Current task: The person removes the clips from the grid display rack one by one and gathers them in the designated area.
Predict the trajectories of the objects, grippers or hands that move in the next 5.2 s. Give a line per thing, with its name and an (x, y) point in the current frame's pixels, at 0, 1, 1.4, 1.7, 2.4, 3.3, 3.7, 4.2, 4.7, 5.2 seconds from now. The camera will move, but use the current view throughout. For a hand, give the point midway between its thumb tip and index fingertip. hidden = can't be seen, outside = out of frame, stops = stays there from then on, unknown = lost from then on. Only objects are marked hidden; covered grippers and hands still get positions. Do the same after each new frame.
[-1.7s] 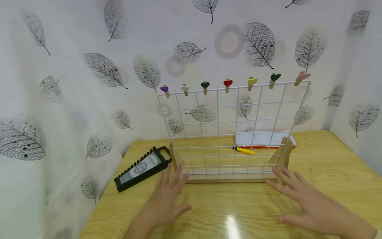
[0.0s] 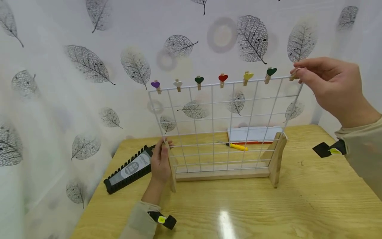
pink heart wooden clip: (296, 73) (306, 69) (278, 125) (252, 170) (247, 196) stops
right hand: (297, 68) (308, 64) (280, 121) (252, 165) (243, 195) (243, 182) (259, 145) (279, 82) (270, 67) (270, 72)

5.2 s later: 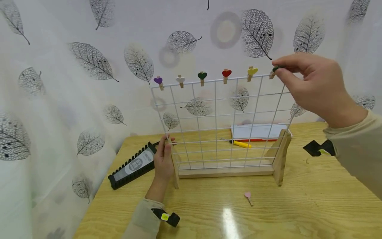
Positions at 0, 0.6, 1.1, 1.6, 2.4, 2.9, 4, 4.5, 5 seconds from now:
green heart wooden clip: (274, 71) (276, 71) (278, 78) (262, 133) (256, 187) (255, 197) stops
right hand: (275, 67) (278, 66) (281, 78) (264, 131) (254, 186) (253, 196) (251, 125) (257, 75) (250, 67)

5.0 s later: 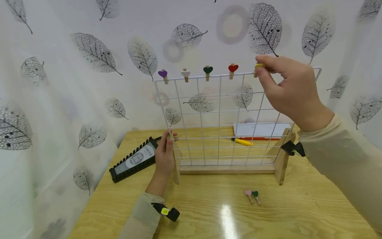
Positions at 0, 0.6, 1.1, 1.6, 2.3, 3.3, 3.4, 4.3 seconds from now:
yellow heart wooden clip: (258, 68) (258, 70) (259, 70) (267, 67) (266, 134) (264, 195) stops
right hand: (258, 63) (258, 67) (260, 66) (269, 64) (269, 133) (262, 192) (262, 193) (253, 160)

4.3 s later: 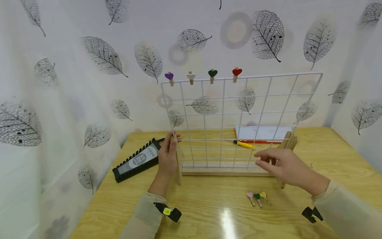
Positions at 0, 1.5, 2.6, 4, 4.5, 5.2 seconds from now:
red heart wooden clip: (237, 74) (236, 73) (241, 77) (243, 186) (244, 197) (243, 200)
right hand: (255, 162) (234, 70) (241, 78) (241, 188) (241, 198) (236, 185)

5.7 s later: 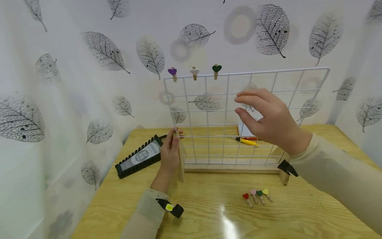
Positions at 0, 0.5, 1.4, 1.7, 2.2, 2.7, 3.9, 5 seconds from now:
green heart wooden clip: (217, 70) (217, 70) (219, 76) (219, 75) (227, 107) (247, 154) (255, 219) (254, 218)
right hand: (235, 106) (218, 67) (217, 78) (219, 76) (227, 109) (247, 156) (252, 218) (233, 128)

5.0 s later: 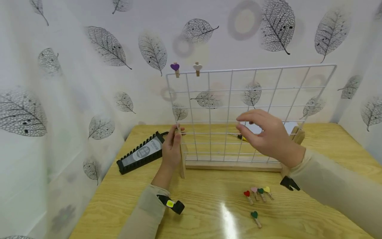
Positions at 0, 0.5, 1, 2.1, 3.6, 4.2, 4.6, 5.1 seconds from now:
white heart wooden clip: (198, 68) (198, 68) (197, 68) (207, 83) (264, 203) (264, 213) stops
right hand: (236, 126) (211, 82) (196, 67) (206, 82) (261, 205) (262, 213) (254, 189) (223, 113)

